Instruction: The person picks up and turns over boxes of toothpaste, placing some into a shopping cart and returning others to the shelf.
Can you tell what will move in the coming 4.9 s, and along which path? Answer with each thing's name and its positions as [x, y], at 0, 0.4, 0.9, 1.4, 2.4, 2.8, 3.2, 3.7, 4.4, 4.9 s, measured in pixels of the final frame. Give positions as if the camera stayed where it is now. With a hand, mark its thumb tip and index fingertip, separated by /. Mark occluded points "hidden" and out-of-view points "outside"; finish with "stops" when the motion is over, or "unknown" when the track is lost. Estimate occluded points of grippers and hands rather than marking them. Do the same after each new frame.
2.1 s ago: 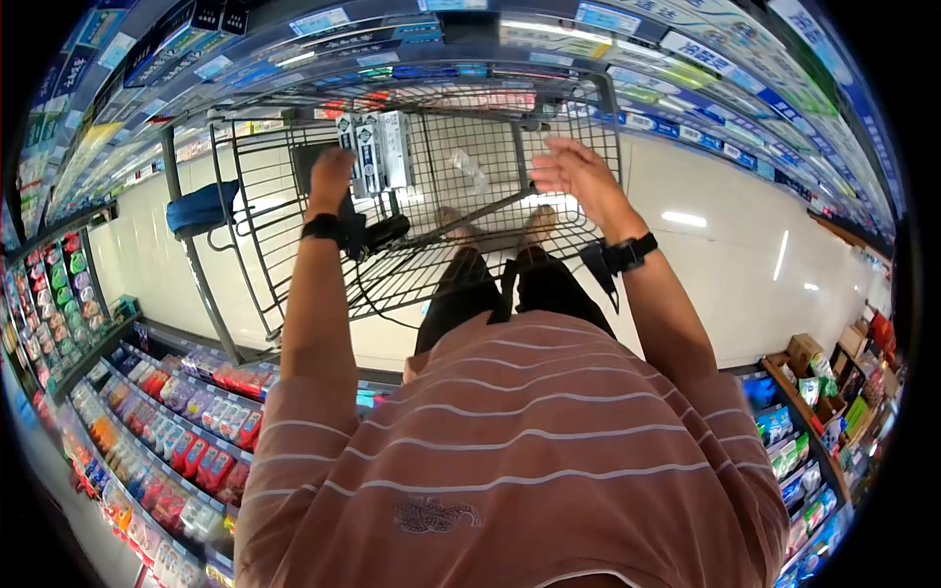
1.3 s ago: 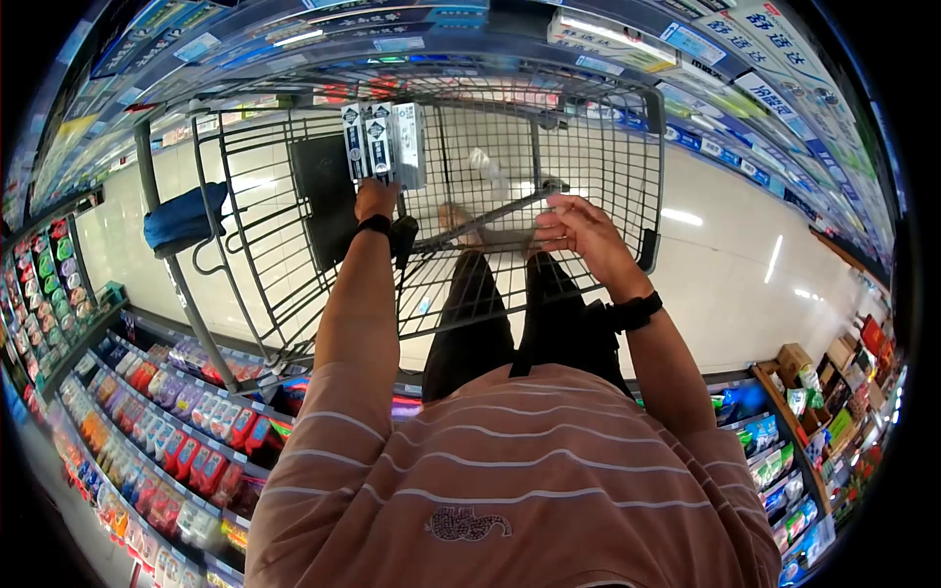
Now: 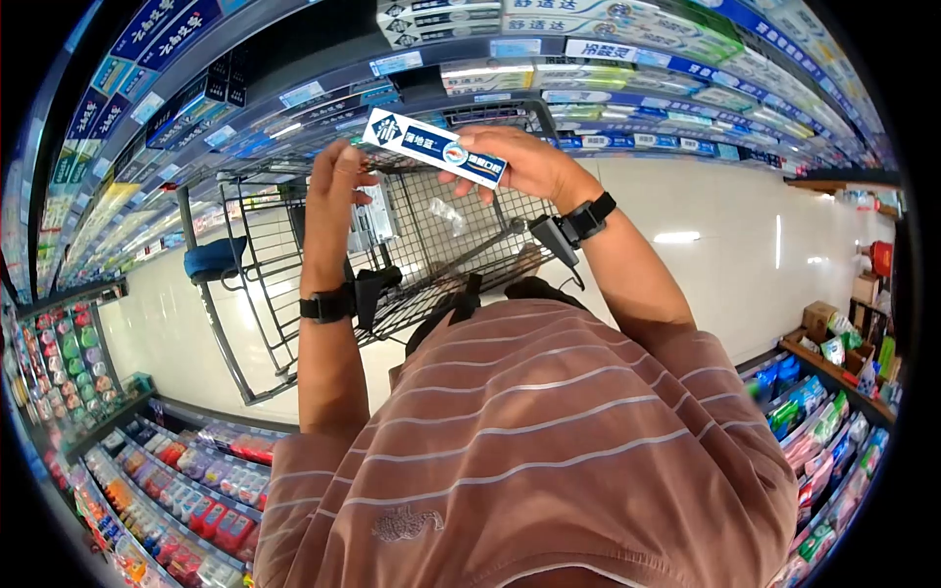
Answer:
white and blue toothpaste box: [434, 148] [430, 135] [430, 129] [438, 125] [447, 132] [446, 137] [445, 131] [448, 129] stops
left hand: [350, 151]/[355, 144] [357, 136]/[372, 123] [356, 143]/[366, 129] [357, 140]/[369, 118] [367, 141]/[385, 137] [372, 159]/[375, 136] [374, 155]/[376, 130] [375, 154]/[378, 128] [381, 139]/[391, 129] [382, 141]/[390, 133]
right hand: [464, 137]/[442, 149] [508, 100]/[467, 124] [513, 114]/[483, 106] [516, 110]/[490, 102] [520, 111]/[514, 132] [520, 119]/[503, 116] [521, 124]/[501, 104] [524, 124]/[502, 104] [526, 111]/[510, 106] [524, 113]/[509, 105]

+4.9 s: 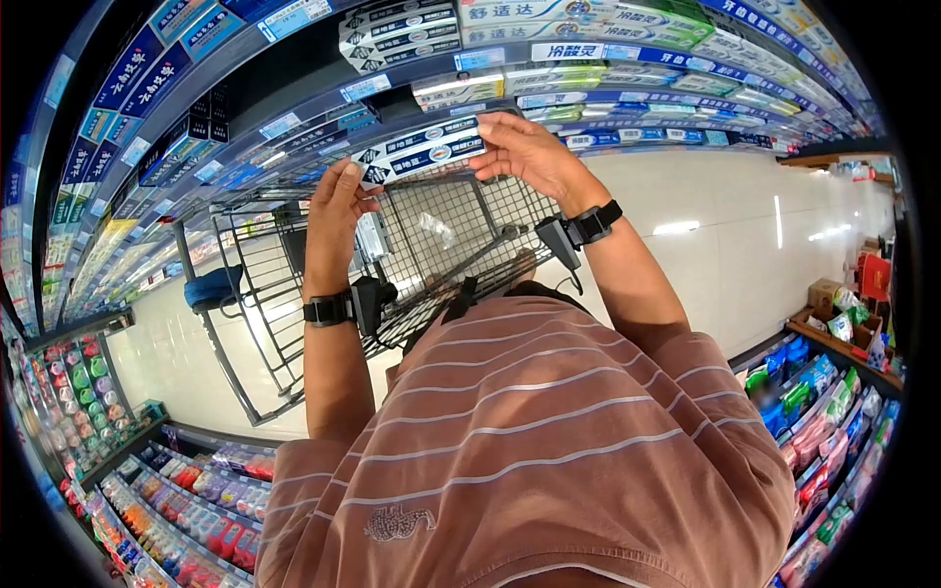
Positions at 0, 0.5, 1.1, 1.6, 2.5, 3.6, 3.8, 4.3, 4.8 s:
white and blue toothpaste box: [419, 151] [420, 141] [402, 90] [397, 55] [399, 26] hidden hidden hidden hidden
white and blue toothpaste box: hidden hidden hidden hidden hidden [330, 227] [330, 228] [355, 212] [432, 200]
left hand: [351, 170]/[359, 161] [367, 183]/[359, 144] [351, 120]/[347, 102] [354, 76]/[347, 69] [359, 52]/[348, 50] [344, 240]/[327, 245] [348, 243]/[330, 249] [359, 219]/[370, 226] [416, 243]/[417, 235]
right hand: [484, 128]/[473, 120] [486, 135]/[470, 99] [471, 71]/[465, 73] [455, 47]/[456, 44] [448, 50]/[458, 31] [454, 188]/[449, 190] [453, 201]/[448, 204] [444, 197]/[439, 200] [460, 138]/[448, 137]

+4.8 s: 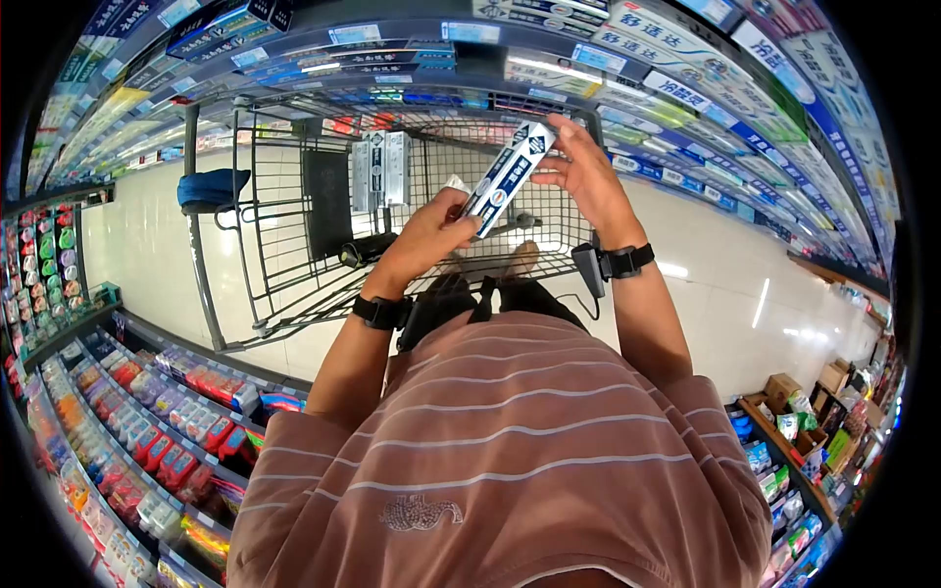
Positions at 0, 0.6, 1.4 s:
white and blue toothpaste box: [507, 179] [540, 158] [536, 119]
left hand: [477, 220]/[475, 209] [488, 176]/[485, 153] [450, 112]/[456, 101]
right hand: [565, 131]/[546, 122] [617, 140]/[596, 135] [641, 123]/[595, 132]

